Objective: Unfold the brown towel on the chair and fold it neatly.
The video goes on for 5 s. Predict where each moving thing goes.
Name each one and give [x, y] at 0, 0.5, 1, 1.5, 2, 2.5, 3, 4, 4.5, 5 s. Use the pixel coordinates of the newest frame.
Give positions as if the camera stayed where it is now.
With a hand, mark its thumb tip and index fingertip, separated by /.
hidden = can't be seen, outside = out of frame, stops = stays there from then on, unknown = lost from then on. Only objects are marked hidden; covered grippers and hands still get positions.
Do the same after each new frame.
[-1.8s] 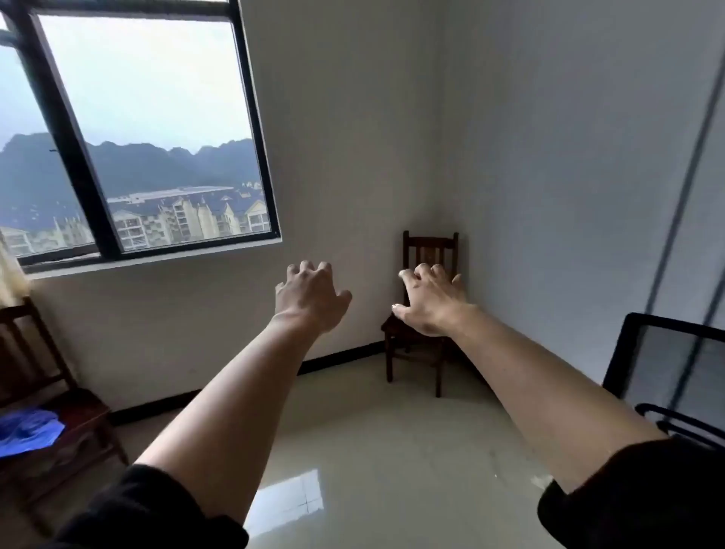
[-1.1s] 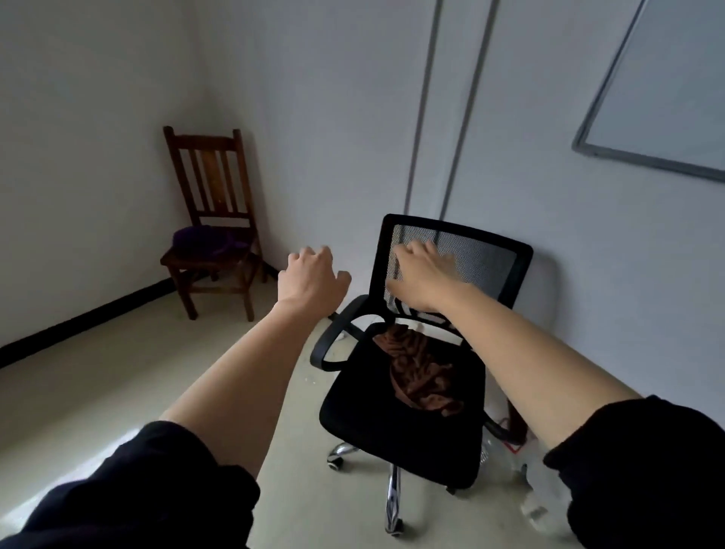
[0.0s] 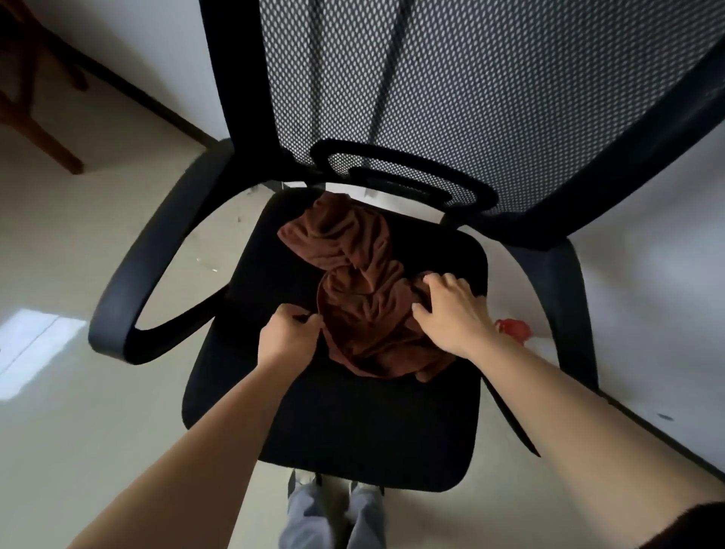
brown towel: [362, 292] [361, 292] [351, 324] [350, 342] [382, 400] [413, 444] [451, 349] [371, 326] [356, 358] [355, 356]
left hand: [317, 308]/[304, 307] [328, 333]/[330, 318] [321, 358]/[315, 357] [281, 338]/[286, 336] [150, 250]/[201, 272] outside/[60, 228] [67, 83]/[54, 176] [207, 368]/[192, 411] [230, 468]/[217, 494] [276, 338]/[265, 335]
right hand: [412, 299]/[426, 275] [398, 325]/[409, 322] [373, 354]/[387, 363] [419, 332]/[412, 340] [552, 373]/[534, 366] outside/[687, 370] outside [523, 365]/[535, 365] [468, 464]/[470, 459] [434, 343]/[436, 343]

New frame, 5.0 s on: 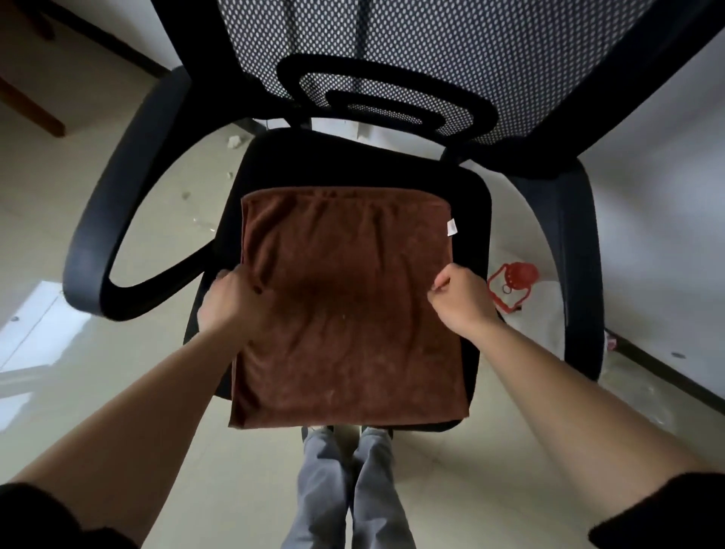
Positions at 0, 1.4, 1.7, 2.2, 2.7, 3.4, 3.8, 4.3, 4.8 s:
brown towel: [349, 306] [347, 299] [345, 295] [345, 293] [345, 290] [346, 287] [346, 287] [344, 293] [344, 281]
left hand: [265, 291]/[253, 289] [255, 185]/[240, 189] [258, 177]/[248, 180] [250, 182]/[246, 181] [247, 171]/[237, 176] [249, 281]/[236, 291] [246, 371]/[240, 387] [241, 401]/[238, 411] [231, 338]/[250, 331]
right hand: [431, 288]/[433, 289] [431, 192]/[445, 195] [431, 197]/[438, 179] [432, 200]/[431, 201] [432, 177]/[440, 185] [438, 259]/[456, 263] [439, 348]/[454, 367] [456, 392]/[468, 390] [479, 323]/[460, 315]

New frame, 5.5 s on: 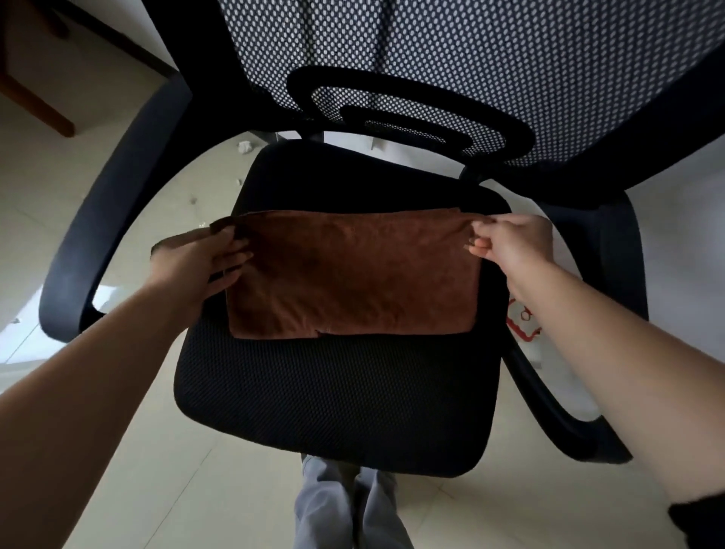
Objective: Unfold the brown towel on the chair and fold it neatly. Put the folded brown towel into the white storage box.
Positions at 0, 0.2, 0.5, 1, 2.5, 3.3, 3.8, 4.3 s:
brown towel: [353, 274] [351, 263] [350, 264] [350, 264] [300, 314] [286, 313] [289, 340] [453, 531]
left hand: [233, 231]/[235, 231] [235, 207]/[235, 207] [244, 263]/[237, 260] [252, 305]/[243, 312] [231, 353]/[248, 338] [242, 327]/[226, 326] [246, 335]/[259, 330] [385, 491]/[391, 456]
right hand: [474, 227]/[475, 222] [469, 207]/[468, 200] [470, 263]/[475, 255] [453, 314]/[453, 314] [325, 306]/[326, 304] [331, 302]/[332, 301] [330, 330]/[324, 333] outside/[516, 529]

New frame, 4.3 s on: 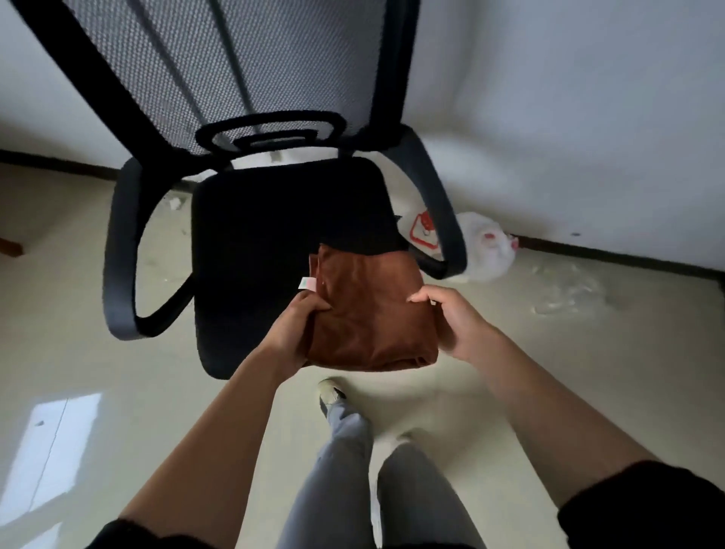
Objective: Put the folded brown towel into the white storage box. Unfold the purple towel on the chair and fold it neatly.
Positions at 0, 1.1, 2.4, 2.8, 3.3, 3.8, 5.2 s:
brown towel: [369, 310] outside outside outside outside outside hidden
left hand: [330, 306]/[336, 302] outside outside outside outside outside outside
right hand: [407, 301]/[402, 302] outside outside outside outside outside outside

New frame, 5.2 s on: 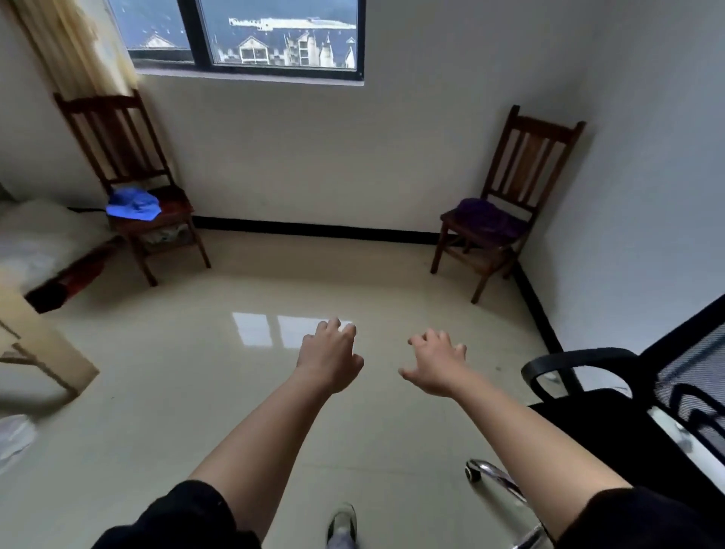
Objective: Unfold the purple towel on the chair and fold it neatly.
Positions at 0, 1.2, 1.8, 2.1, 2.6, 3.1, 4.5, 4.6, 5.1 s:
purple towel: [489, 220] [489, 220] [489, 220] [489, 220] [486, 219] [489, 215] [506, 179] [507, 177] [514, 163]
left hand: [355, 349]/[350, 331] [479, 177]/[474, 174] [483, 168]/[481, 171] [484, 183]/[483, 187] [473, 206]/[467, 207] [474, 196]/[468, 199] [480, 154]/[479, 159] [483, 154]/[482, 158] [485, 145]/[489, 148]
right hand: [399, 364]/[411, 339] [500, 185]/[508, 183] [504, 180]/[510, 180] [505, 191]/[509, 190] [496, 214]/[498, 214] [508, 218]/[512, 214] [539, 169]/[538, 170] [544, 166]/[543, 168] [555, 155]/[556, 156]

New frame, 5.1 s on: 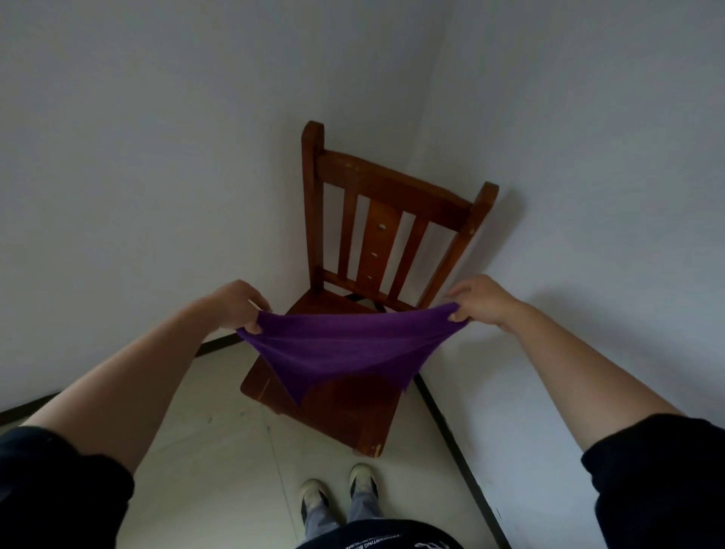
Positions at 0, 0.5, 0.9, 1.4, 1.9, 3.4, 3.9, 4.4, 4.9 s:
purple towel: [351, 345] [362, 327] [356, 316] [359, 272] [339, 365] [341, 373] stops
left hand: [252, 330]/[270, 313] [269, 288]/[260, 277] [271, 283]/[263, 255] [268, 238]/[272, 217] [272, 395]/[275, 380] [307, 355]/[303, 333] [296, 326]/[281, 318] [291, 340]/[292, 333] [290, 316]/[289, 315]
right hand: [449, 321]/[446, 300] [470, 290]/[471, 291] [465, 278]/[458, 273] [457, 254]/[459, 247] [413, 376]/[411, 370] [372, 352]/[379, 342] [387, 329]/[397, 322] [388, 352]/[391, 342] [392, 323]/[393, 332]

